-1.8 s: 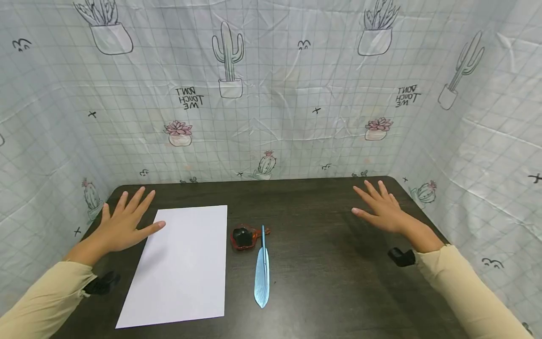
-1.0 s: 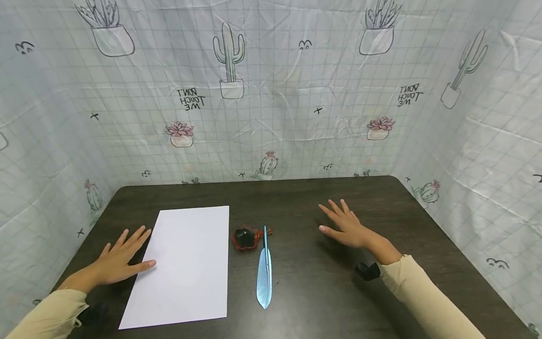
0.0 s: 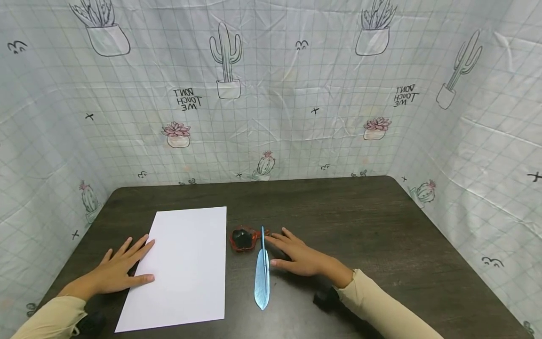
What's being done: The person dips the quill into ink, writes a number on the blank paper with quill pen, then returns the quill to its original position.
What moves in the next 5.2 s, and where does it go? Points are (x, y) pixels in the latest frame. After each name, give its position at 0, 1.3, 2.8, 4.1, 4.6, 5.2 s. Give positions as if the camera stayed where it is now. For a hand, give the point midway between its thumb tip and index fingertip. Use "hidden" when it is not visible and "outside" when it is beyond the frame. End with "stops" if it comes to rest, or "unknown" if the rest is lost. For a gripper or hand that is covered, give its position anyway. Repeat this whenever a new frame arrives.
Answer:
blue feather quill pen: (263, 268) (261, 270) (294, 227) (279, 214) (267, 213) (263, 213)
right hand: (278, 248) (271, 249) (281, 229) (265, 230) (258, 232) (256, 233)

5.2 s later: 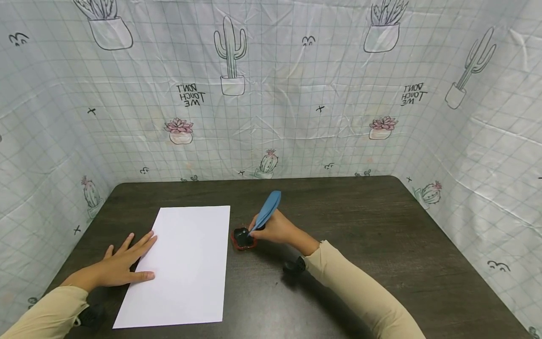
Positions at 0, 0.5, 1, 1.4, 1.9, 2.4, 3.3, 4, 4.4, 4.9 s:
blue feather quill pen: (266, 212) (264, 213) (263, 212) (262, 213) (261, 214) (263, 214) (246, 208) (220, 213) (218, 213) (216, 215)
right hand: (259, 232) (259, 231) (258, 233) (258, 233) (257, 233) (258, 233) (234, 221) (213, 222) stops

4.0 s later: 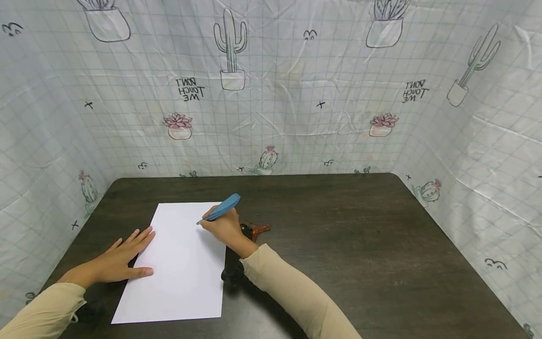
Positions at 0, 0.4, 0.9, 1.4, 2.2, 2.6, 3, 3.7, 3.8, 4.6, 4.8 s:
blue feather quill pen: (219, 210) (217, 210) (215, 211) (211, 215) (200, 225) (203, 228) (208, 229) (224, 226) (223, 225) (213, 226) (211, 227)
right hand: (212, 219) (211, 220) (211, 221) (207, 224) (196, 237) (198, 244) (203, 247) (218, 240) (219, 239) (208, 235) (205, 236)

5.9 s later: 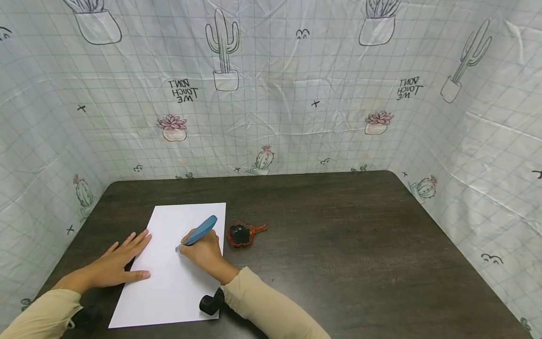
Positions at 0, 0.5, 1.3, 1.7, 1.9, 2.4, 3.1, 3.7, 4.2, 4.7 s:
blue feather quill pen: (199, 233) (204, 218) (237, 195) (257, 192) (265, 193) (285, 197) (291, 202) (287, 223) (267, 231) (259, 217)
right hand: (191, 244) (193, 227) (224, 205) (244, 201) (252, 201) (271, 204) (279, 207) (280, 207) (281, 206) (286, 196)

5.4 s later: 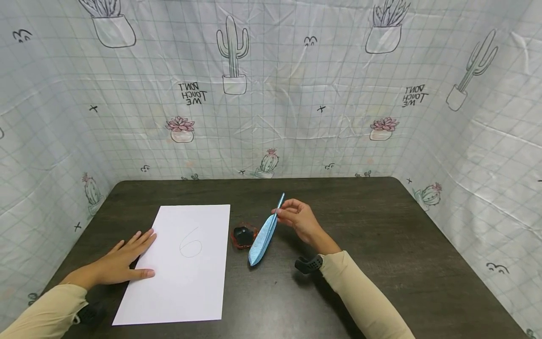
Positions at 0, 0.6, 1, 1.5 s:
blue feather quill pen: (266, 233) (271, 247) (277, 260) (276, 262)
right hand: (288, 208) (281, 222) (279, 234) (277, 238)

